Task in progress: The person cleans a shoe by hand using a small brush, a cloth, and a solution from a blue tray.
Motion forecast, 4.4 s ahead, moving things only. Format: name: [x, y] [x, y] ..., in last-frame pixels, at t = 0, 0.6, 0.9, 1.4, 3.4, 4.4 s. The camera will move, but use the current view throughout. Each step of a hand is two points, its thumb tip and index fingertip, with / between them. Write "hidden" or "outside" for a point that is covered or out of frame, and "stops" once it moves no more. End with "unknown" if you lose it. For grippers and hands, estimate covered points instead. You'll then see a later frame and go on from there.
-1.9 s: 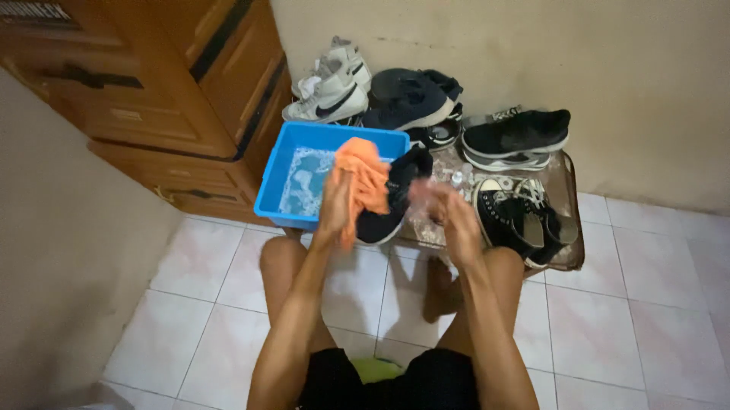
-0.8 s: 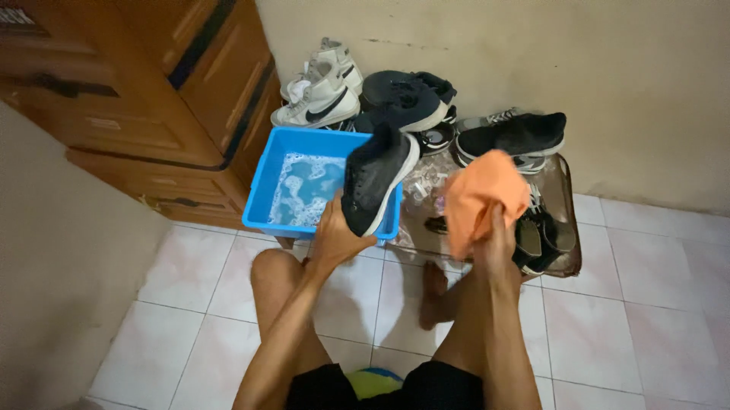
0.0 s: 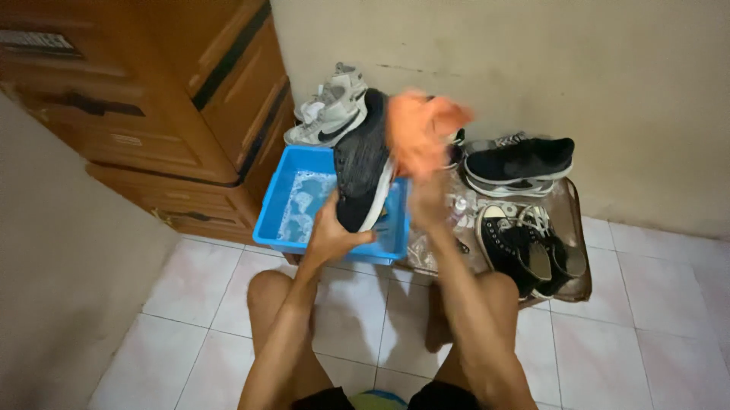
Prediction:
orange cloth: [422, 132] [422, 117] [386, 160] [381, 207] [373, 192] [363, 182]
black laceless sneaker with white sole: [364, 163] [364, 155] [341, 149] [335, 150] [339, 155] [329, 168]
left hand: [380, 236]/[354, 190] [344, 180]/[383, 193] [321, 168]/[353, 168] [318, 174]/[341, 172] [334, 167]/[370, 171] [324, 176]/[356, 176]
right hand: [420, 173]/[430, 160] [395, 162]/[407, 150] [425, 175]/[420, 161] [401, 203]/[383, 205] [383, 170]/[402, 151] [371, 186]/[368, 178]

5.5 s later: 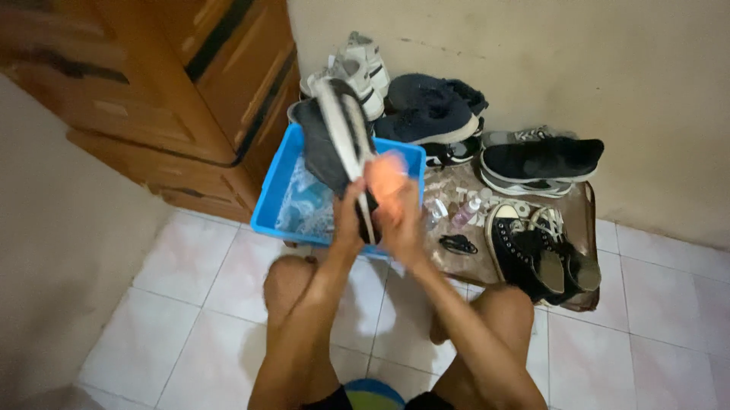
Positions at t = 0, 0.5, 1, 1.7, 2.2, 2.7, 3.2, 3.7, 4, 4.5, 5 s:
orange cloth: [387, 182] [429, 172] [385, 174] [434, 161] [431, 153] [395, 158] [396, 144] [392, 163] [366, 220] [385, 193] [432, 226]
black laceless sneaker with white sole: [340, 154] [387, 176] [391, 200] [396, 191] [387, 177] [362, 177] [351, 156] [350, 163] [319, 147] [322, 154] [328, 154]
left hand: [358, 177]/[359, 177] [413, 217]/[393, 195] [410, 229]/[385, 197] [402, 233]/[372, 186] [401, 219]/[367, 175] [363, 189]/[345, 165] [345, 181]/[315, 153] [313, 175]/[345, 163] [289, 165]/[296, 144] [289, 176]/[315, 154] [291, 174]/[321, 155]
right hand: [389, 206]/[409, 180] [445, 180]/[456, 165] [405, 185]/[405, 179] [446, 150]/[451, 148] [426, 173]/[435, 156] [395, 178]/[394, 159] [400, 170]/[390, 156] [379, 188]/[387, 165] [372, 225]/[381, 238] [407, 200]/[397, 205] [420, 242]/[417, 220]

